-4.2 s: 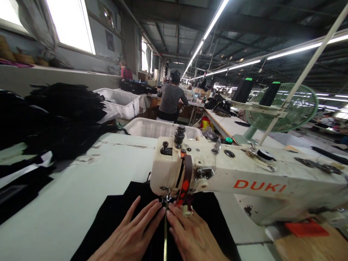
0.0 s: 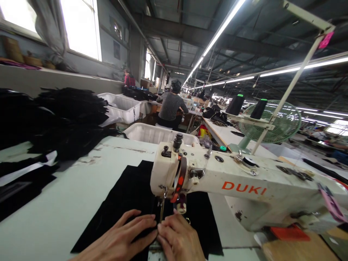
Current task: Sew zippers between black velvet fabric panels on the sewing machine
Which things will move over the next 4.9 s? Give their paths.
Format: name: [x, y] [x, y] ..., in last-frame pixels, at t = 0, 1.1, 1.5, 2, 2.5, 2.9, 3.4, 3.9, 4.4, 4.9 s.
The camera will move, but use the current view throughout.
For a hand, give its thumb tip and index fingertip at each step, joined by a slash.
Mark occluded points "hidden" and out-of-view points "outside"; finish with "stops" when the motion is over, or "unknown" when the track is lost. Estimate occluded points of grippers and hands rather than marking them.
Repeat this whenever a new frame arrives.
black velvet panels with gold zipper: [151, 209] [147, 197] [147, 196] [146, 194] [146, 193] [147, 192] [147, 189] [146, 188] [147, 207] outside
left hand: outside/[159, 236] [136, 226]/[162, 216] [137, 228]/[162, 219] [139, 229]/[163, 217] [137, 230]/[163, 219] [138, 225]/[162, 218] [140, 219]/[164, 212] [140, 218]/[162, 207] [150, 193]/[159, 187] outside
right hand: [159, 230]/[155, 234] [163, 215]/[162, 210] [168, 218]/[168, 201] [168, 204]/[168, 200] [169, 219]/[159, 213] [166, 217]/[159, 210] [167, 212]/[160, 205] [170, 208]/[163, 204] [177, 205]/[171, 207] outside

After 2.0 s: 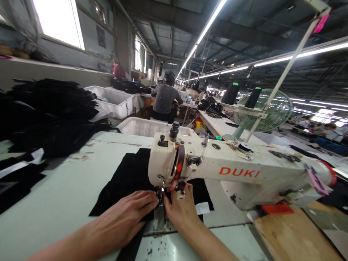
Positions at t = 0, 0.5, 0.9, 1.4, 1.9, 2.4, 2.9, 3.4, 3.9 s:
black velvet panels with gold zipper: [145, 185] [144, 184] [145, 183] [145, 180] [144, 179] [146, 196] [86, 260] outside outside
left hand: [140, 217]/[163, 205] [138, 218]/[163, 207] [138, 214]/[162, 206] [140, 208]/[164, 200] [140, 207]/[161, 196] [148, 184]/[158, 177] outside outside outside
right hand: [167, 192]/[167, 189] [169, 205]/[158, 201] [166, 205]/[158, 198] [167, 200]/[159, 194] [169, 196]/[162, 193] [176, 193]/[170, 195] [160, 248]/[148, 248] outside outside

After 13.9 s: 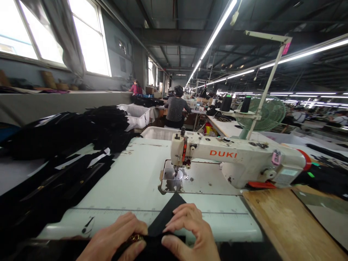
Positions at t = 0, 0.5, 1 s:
right hand: [163, 238]/[164, 234] [170, 225]/[164, 228] unknown

